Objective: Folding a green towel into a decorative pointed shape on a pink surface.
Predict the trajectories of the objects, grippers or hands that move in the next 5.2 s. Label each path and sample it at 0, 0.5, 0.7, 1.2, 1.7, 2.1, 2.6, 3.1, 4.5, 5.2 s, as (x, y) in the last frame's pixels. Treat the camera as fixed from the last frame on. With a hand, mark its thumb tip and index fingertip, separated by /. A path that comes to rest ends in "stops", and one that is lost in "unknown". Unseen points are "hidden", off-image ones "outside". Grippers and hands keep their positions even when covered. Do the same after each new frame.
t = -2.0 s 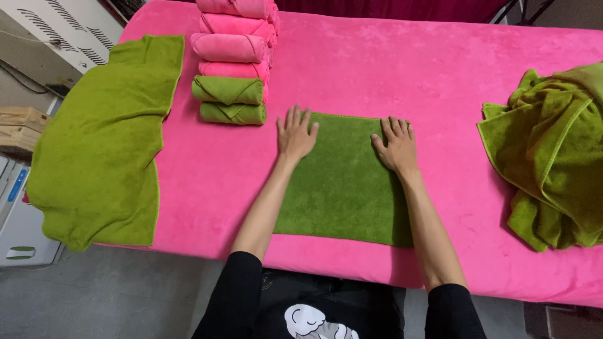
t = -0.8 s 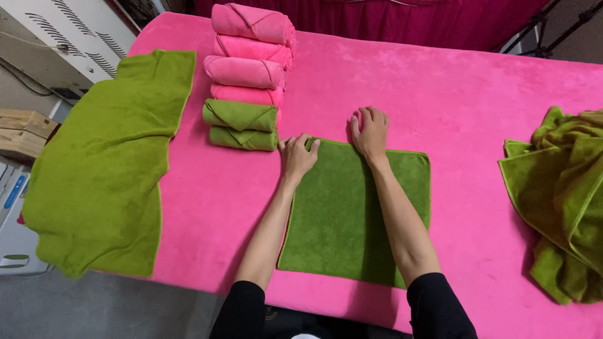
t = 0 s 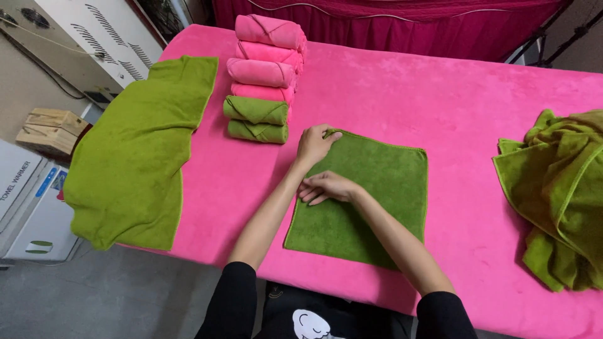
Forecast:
green towel: (363, 198) (359, 203) (359, 203) (359, 207) (360, 210) (362, 211) (363, 215) (363, 215) (367, 217) (369, 213)
left hand: (339, 135)/(336, 133) (341, 144)/(338, 140) (340, 146)/(338, 142) (343, 149)/(340, 145) (349, 153)/(348, 149) (356, 163)/(359, 157) (377, 203)/(384, 203) (378, 218)/(380, 219) (361, 211)/(365, 199) (324, 233)/(319, 216)
right hand: (304, 181)/(299, 189) (305, 186)/(300, 192) (299, 190)/(294, 195) (330, 178)/(324, 179) (359, 165)/(351, 165) (383, 152)/(378, 150) (398, 148)/(392, 145) (400, 150)/(397, 143) (354, 165)/(365, 149) (346, 167)/(362, 151)

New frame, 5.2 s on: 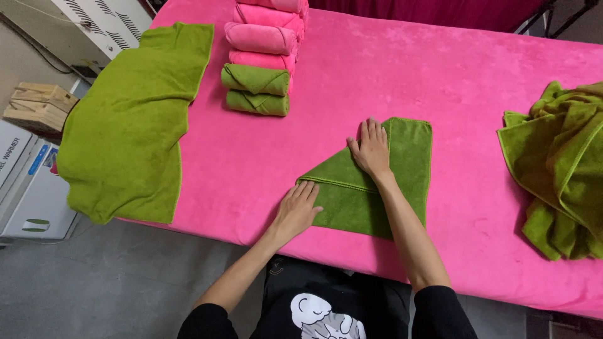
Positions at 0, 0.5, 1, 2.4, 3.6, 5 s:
left hand: (324, 204)/(320, 187) (374, 157)/(367, 135) (372, 162)/(361, 140) (297, 179)/(305, 175) (302, 174)/(300, 173) (427, 255)/(429, 238)
right hand: (347, 138)/(363, 122) (385, 130)/(396, 120) (384, 130)/(394, 119) (383, 128)/(392, 115) (367, 120)/(369, 108) (440, 161)/(450, 149)

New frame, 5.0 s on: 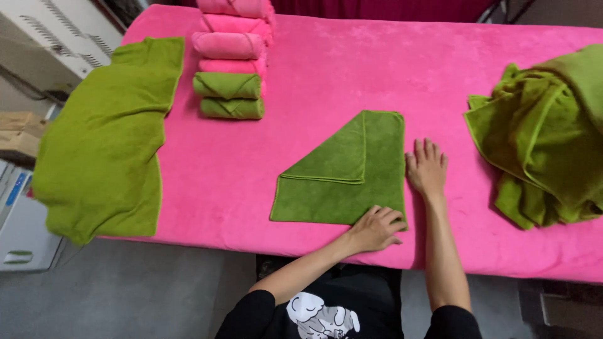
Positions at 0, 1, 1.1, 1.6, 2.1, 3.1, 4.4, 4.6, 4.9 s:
left hand: (404, 242)/(404, 226) (400, 150)/(398, 130) (409, 151)/(404, 130) (394, 158)/(395, 144) (347, 208)/(353, 189) (338, 237)/(329, 216) (337, 143)/(334, 139) (333, 147)/(331, 143) (333, 192)/(328, 184)
right hand: (408, 152)/(417, 140) (406, 202)/(407, 191) (400, 201)/(407, 188) (409, 193)/(428, 180) (385, 172)/(411, 159) (357, 138)/(381, 132) (369, 154)/(375, 138) (367, 154)/(372, 138) (335, 173)/(335, 149)

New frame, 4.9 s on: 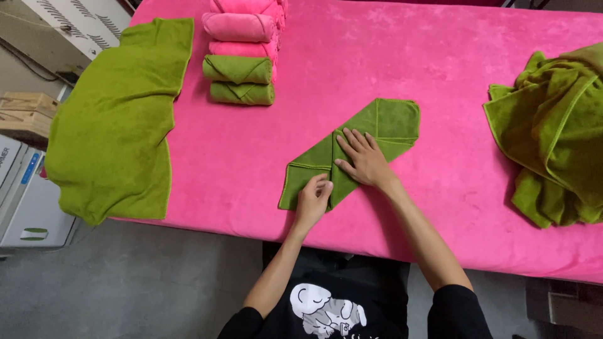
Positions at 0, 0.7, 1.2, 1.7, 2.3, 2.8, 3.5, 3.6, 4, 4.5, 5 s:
left hand: (331, 183)/(327, 174) (341, 208)/(323, 175) (335, 213)/(325, 178) (324, 209)/(320, 188) (371, 188)/(353, 158) (361, 151)/(348, 130) (339, 137)/(338, 137) stops
right hand: (335, 163)/(335, 139) (332, 164)/(335, 140) (331, 164)/(335, 139) (332, 164)/(336, 139) (376, 147)/(377, 131) (378, 147)/(383, 133) (393, 145)/(398, 138) (392, 142)/(397, 137) (380, 131)/(380, 116) (376, 122)/(375, 109) (377, 116)/(375, 106)

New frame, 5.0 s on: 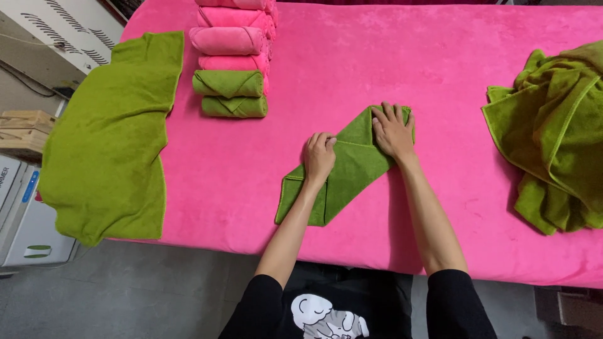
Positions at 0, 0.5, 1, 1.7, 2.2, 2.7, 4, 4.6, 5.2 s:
left hand: (334, 139)/(333, 139) (331, 139)/(331, 138) (328, 140)/(330, 137) (328, 138)/(331, 136) (326, 138)/(329, 135) (327, 137)/(329, 135) (373, 159)/(380, 151) (390, 151)/(384, 141) (391, 145)/(385, 143)
right hand: (373, 120)/(372, 109) (365, 121)/(373, 107) (337, 176)/(344, 155) (403, 148)/(403, 143) (406, 142)/(403, 145) (408, 145)/(405, 145) (402, 146)/(396, 147) (400, 152)/(401, 147) (397, 152)/(396, 144)

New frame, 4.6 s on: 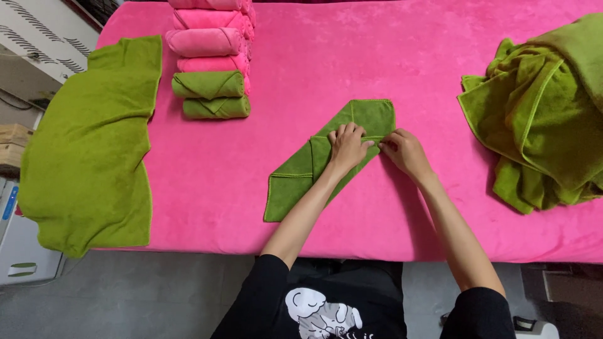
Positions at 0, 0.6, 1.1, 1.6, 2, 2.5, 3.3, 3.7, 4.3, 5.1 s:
left hand: (371, 144)/(365, 135) (371, 139)/(365, 137) (370, 136)/(363, 136) (369, 135)/(363, 135) (368, 137)/(363, 135) (352, 124)/(354, 121) (316, 135)/(313, 135) (338, 141)/(338, 129) (356, 137)/(349, 117) (334, 220)/(323, 193)
right hand: (380, 145)/(381, 140) (377, 145)/(375, 137) (381, 147)/(381, 139) (379, 136)/(379, 130) (377, 137)/(376, 110) (379, 138)/(373, 107) (362, 147)/(369, 126) (364, 145)/(375, 124) (361, 130)/(369, 114) (316, 138)/(323, 118)

